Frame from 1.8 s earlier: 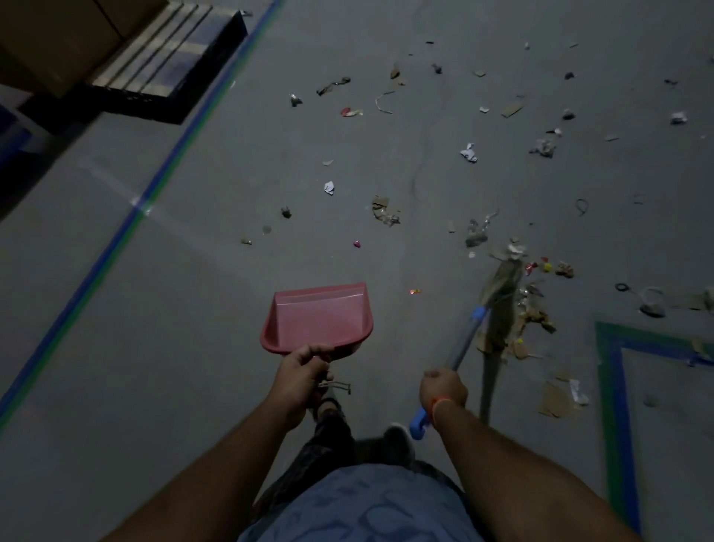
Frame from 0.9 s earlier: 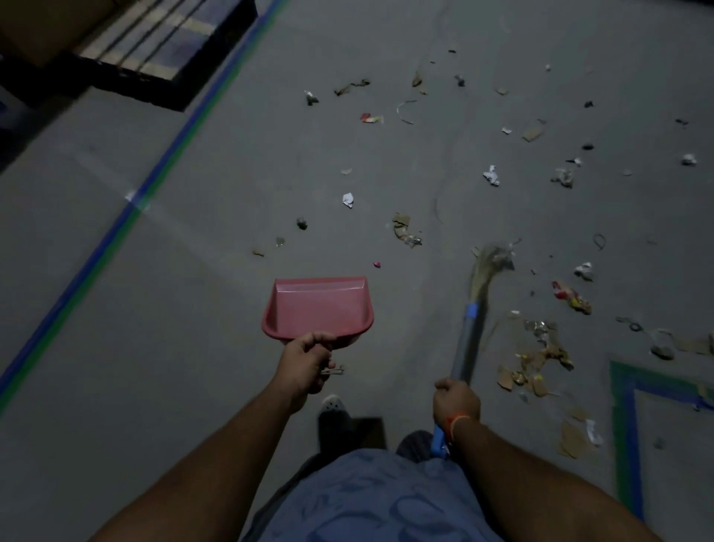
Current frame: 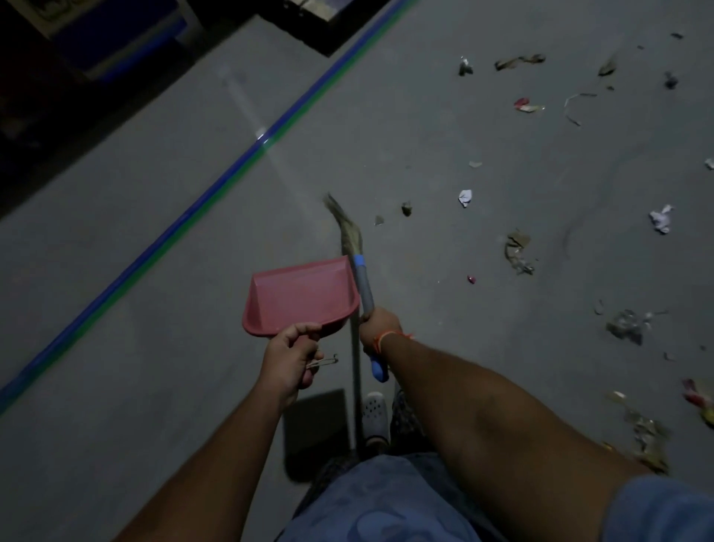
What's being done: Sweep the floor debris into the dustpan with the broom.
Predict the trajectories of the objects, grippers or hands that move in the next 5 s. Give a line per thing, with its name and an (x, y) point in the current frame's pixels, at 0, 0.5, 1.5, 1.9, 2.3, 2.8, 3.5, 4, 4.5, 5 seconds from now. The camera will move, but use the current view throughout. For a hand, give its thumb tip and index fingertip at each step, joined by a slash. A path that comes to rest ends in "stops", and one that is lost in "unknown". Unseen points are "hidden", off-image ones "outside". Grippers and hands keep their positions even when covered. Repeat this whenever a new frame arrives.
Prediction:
red plastic dustpan: (302, 298) (361, 284) (424, 304) (459, 247) (472, 206) (459, 113) (461, 55) outside outside outside
grass broom with blue and grey handle: (360, 265) (514, 310) (604, 358) (509, 253) (530, 231) (561, 142) (617, 127) (539, 7) (641, 10) outside
small metal keys: (324, 362) (370, 350) (418, 370) (454, 310) (467, 267) (453, 164) (459, 100) (499, 25) outside outside
red and yellow wrapper: (528, 106) (528, 106) (528, 106) (528, 106) (528, 106) (528, 106) (528, 106) (528, 106) outside outside
curved white string: (569, 108) (569, 108) (569, 108) (569, 108) (569, 108) (569, 108) (569, 108) (569, 108) (646, 58) (663, 42)
crumpled foil scrap: (465, 67) (465, 67) (465, 67) (465, 67) (465, 67) (465, 67) (465, 67) (465, 67) (465, 67) outside
left hand: (311, 347)/(319, 334) (361, 334)/(372, 323) (413, 350)/(426, 343) (447, 293)/(460, 286) (461, 251)/(475, 241) (449, 152)/(461, 146) (453, 88)/(463, 81) (492, 16)/(502, 8) outside outside
right hand: (364, 323)/(364, 326) (468, 343)/(460, 348) (518, 397)/(514, 392) (506, 347)/(490, 337) (516, 299)/(500, 291) (522, 221)/(513, 216) (556, 147)/(552, 155) (533, 71)/(523, 70) (582, 40)/(576, 50) outside/(501, 4)

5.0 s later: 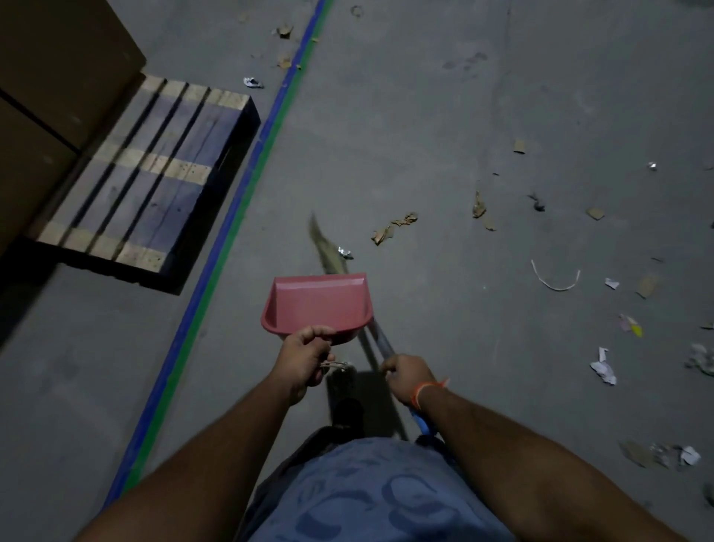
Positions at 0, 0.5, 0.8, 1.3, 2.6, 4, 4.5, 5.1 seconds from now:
red plastic dustpan: (318, 306) (330, 267) (390, 233) (493, 187) (472, 64) outside outside outside
grass broom with blue and grey handle: (366, 318) (419, 263) (541, 256) (523, 211) (580, 110) outside outside outside
small metal keys: (335, 365) (340, 321) (394, 285) (491, 238) (472, 105) outside outside outside
curved white string: (554, 286) (554, 286) (583, 269) (601, 297) (601, 297) hidden hidden hidden
crumpled foil scrap: (345, 253) (496, 277) (554, 286) (622, 298) (622, 298) hidden hidden hidden
twisted brown cardboard strip: (394, 228) (411, 199) (567, 191) (627, 226) (627, 226) hidden hidden hidden
white and dark blue wrapper: (253, 83) (253, 83) (253, 83) (253, 83) (253, 83) (253, 83) (253, 83) outside
left hand: (324, 347)/(334, 339) (333, 305)/(344, 297) (389, 269)/(399, 263) (487, 220)/(496, 217) (468, 94)/(476, 90) outside outside outside
right hand: (392, 378)/(381, 372) (420, 337)/(408, 332) (494, 299)/(490, 303) (526, 266)/(513, 263) (549, 137)/(541, 146) (428, 24)/(420, 24) outside outside/(288, 0)

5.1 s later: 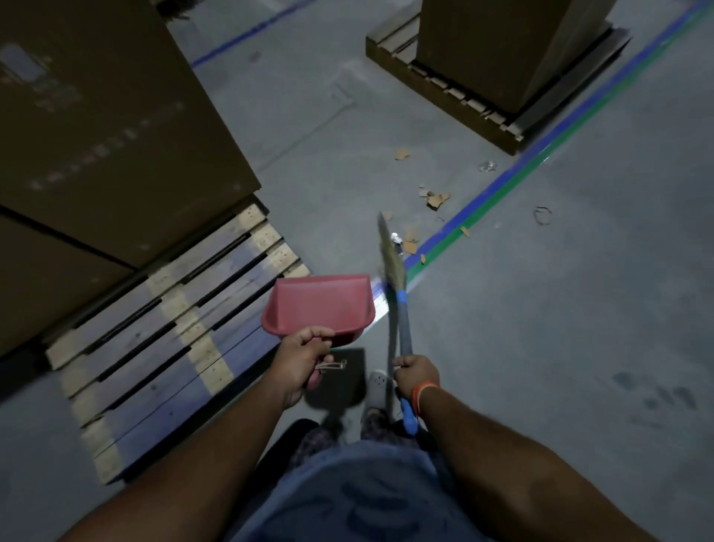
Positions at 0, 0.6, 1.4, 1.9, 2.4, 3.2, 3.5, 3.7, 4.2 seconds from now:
red plastic dustpan: (319, 306) (335, 226) (316, 176) (335, 128) (357, 112) (403, 121) (425, 149) (455, 159) (575, 236)
grass broom with blue and grey handle: (402, 298) (455, 235) (434, 215) (412, 121) (412, 118) (518, 179) (475, 191) (507, 234) (657, 317)
small metal keys: (332, 365) (339, 282) (318, 223) (341, 174) (363, 154) (392, 168) (406, 195) (431, 205) (537, 280)
white and dark blue wrapper: (396, 240) (613, 342) stops
left hand: (324, 349)/(333, 340) (337, 268)/(346, 258) (317, 211)/(325, 203) (338, 162)/(345, 153) (358, 144)/(365, 137) (393, 155)/(402, 151) (409, 180)/(419, 179) (435, 191)/(447, 190) (543, 267)/(558, 267)
right hand: (402, 379)/(389, 370) (422, 324)/(417, 313) (376, 251)/(375, 250) (384, 189)/(380, 186) (391, 158)/(387, 162) (449, 223)/(449, 220) (436, 250)/(431, 243) (465, 278)/(458, 271) (571, 366)/(565, 355)

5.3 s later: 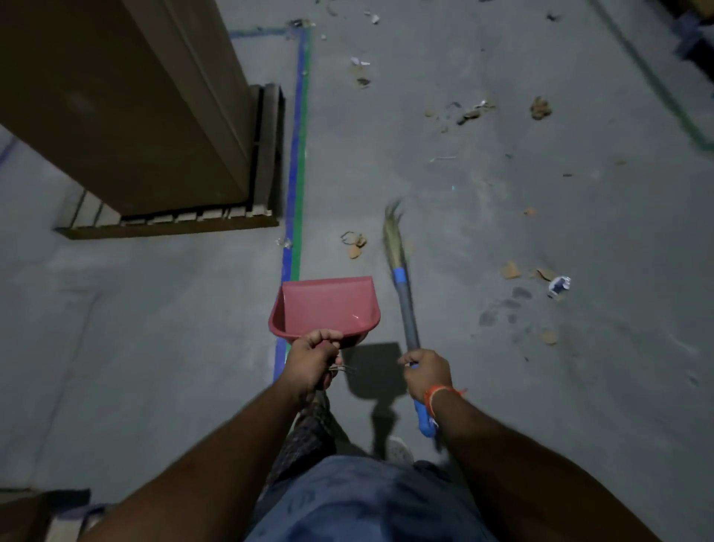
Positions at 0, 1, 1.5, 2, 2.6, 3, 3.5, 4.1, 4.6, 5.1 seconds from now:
red plastic dustpan: (326, 310) (270, 236) (412, 228) (482, 222) (519, 291) (610, 356) (627, 366) (580, 274) (556, 237) (557, 181)
grass broom with blue and grey handle: (400, 278) (381, 243) (496, 259) (597, 274) (566, 332) (712, 428) (702, 415) outside (609, 284) (694, 203)
small metal keys: (337, 368) (278, 282) (414, 280) (472, 272) (523, 348) (617, 425) (630, 434) (585, 332) (564, 290) (567, 228)
white and dark blue wrapper: (559, 286) (559, 286) (559, 286) (559, 286) (559, 286) (559, 286) (559, 286) (639, 298) (628, 300) (628, 300)
left hand: (333, 352)/(341, 342) (274, 270)/(282, 263) (407, 265)/(418, 260) (467, 257)/(481, 253) (513, 332)/(527, 328) (601, 400)/(616, 399) (617, 411)/(637, 410) (574, 314)/(588, 311) (553, 274)/(566, 270) (556, 217)/(568, 210)
right hand: (411, 374)/(398, 367) (362, 292)/(360, 291) (484, 330)/(478, 331) (553, 326)/(544, 328) (608, 432)/(587, 423) (691, 505)/(676, 500) (698, 529)/(684, 515) (670, 381)/(660, 374) (622, 345)/(615, 351) (649, 269)/(639, 266)

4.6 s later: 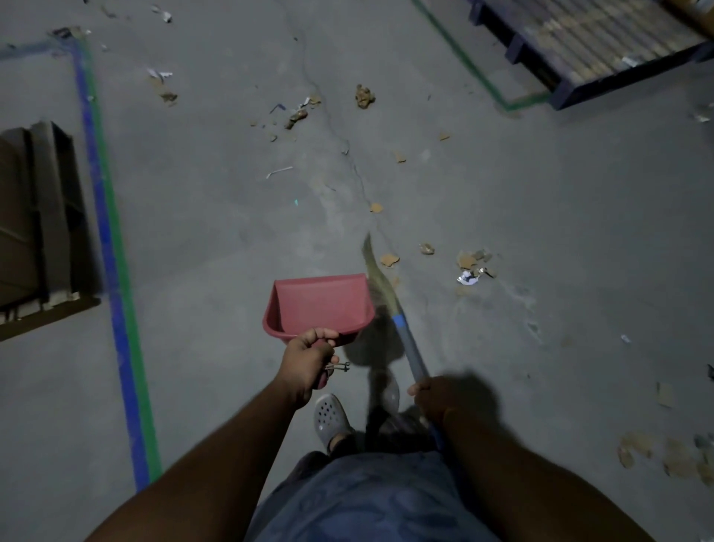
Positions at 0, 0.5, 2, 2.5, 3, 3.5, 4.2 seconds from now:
red plastic dustpan: (320, 307) (312, 239) (219, 123) (199, 121) (180, 88) (172, 49) (86, 10)
grass broom with blue and grey handle: (399, 323) (451, 220) (287, 153) (310, 97) (242, 100) (299, 67) (201, 38)
small metal keys: (338, 367) (333, 290) (242, 162) (226, 158) (206, 123) (198, 83) (109, 45)
left hand: (326, 350)/(336, 342) (321, 279)/(329, 269) (232, 154)/(238, 146) (215, 151)/(219, 141) (194, 116)/(199, 108) (187, 77)/(191, 68) (102, 40)/(104, 28)
right hand: (417, 389)/(415, 394) (428, 299)/(423, 294) (316, 197)/(311, 201) (309, 162)/(303, 162) (272, 140)/(263, 139) (286, 119)/(285, 121) (198, 68)/(207, 77)

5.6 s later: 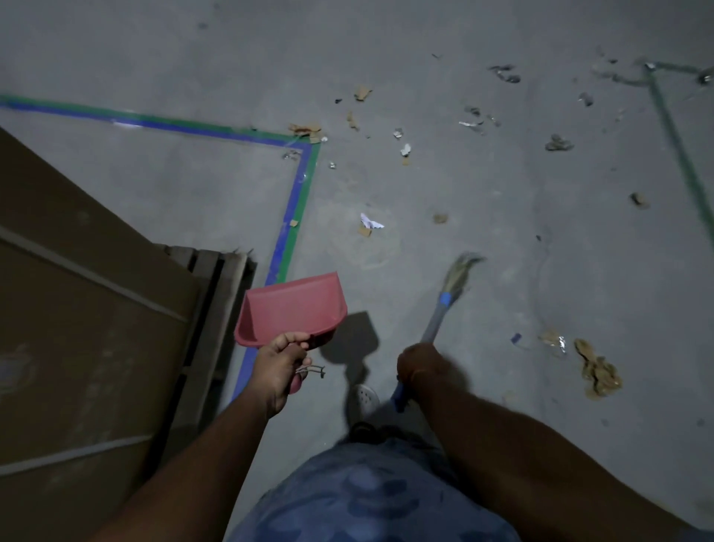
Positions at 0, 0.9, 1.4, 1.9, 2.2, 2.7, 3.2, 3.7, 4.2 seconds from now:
red plastic dustpan: (292, 312) (192, 202) (203, 156) (220, 97) (234, 81) (216, 54) (146, 38) (168, 31) (210, 19)
grass broom with blue and grey handle: (445, 301) (291, 215) (319, 155) (268, 141) (331, 113) (302, 67) (204, 56) (278, 54) (276, 36)
small metal keys: (311, 370) (204, 247) (213, 199) (235, 133) (245, 115) (230, 86) (166, 67) (186, 58) (221, 47)
clump of torn cardboard: (306, 133) (306, 133) (306, 133) (306, 133) (306, 133) (306, 133) (306, 133) (287, 23) (317, 5)
left hand: (299, 356)/(308, 343) (198, 240)/(208, 228) (209, 190)/(216, 181) (228, 128)/(232, 117) (239, 108)/(245, 100) (223, 82)/(229, 73) (159, 64)/(162, 53) (178, 54)/(183, 46) (215, 43)/(221, 35)
right hand: (399, 356)/(404, 353) (296, 267)/(292, 269) (306, 220)/(308, 219) (285, 165)/(281, 169) (320, 146)/(320, 151) (301, 118)/(300, 120) (224, 97)/(214, 92) (259, 83)/(263, 93) (277, 73)/(271, 72)

